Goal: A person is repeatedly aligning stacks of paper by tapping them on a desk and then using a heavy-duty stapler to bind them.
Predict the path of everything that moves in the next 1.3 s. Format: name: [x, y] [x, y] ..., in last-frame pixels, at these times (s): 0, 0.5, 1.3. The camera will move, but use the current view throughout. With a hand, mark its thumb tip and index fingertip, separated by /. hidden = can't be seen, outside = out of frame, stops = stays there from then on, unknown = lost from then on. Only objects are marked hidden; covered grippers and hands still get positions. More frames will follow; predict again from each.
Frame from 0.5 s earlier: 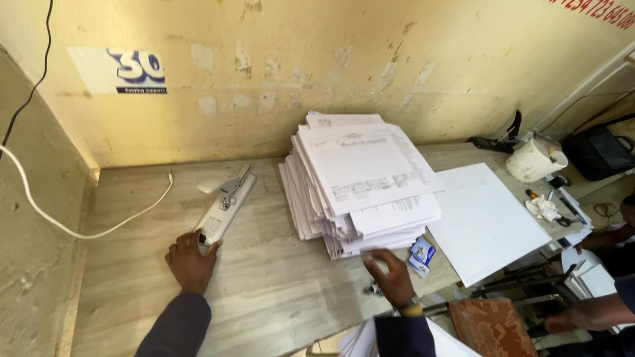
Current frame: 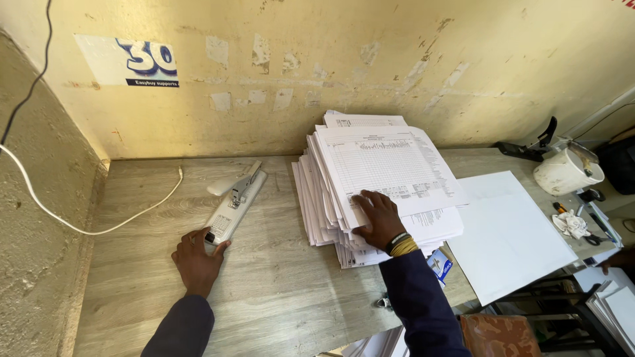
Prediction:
set of printed form sheets: [386, 171] [388, 170] [243, 347]
left hand: [231, 243]/[208, 228] [229, 249]/[197, 228] outside/[189, 347]
right hand: [354, 238]/[356, 203] [374, 207]/[364, 191] outside

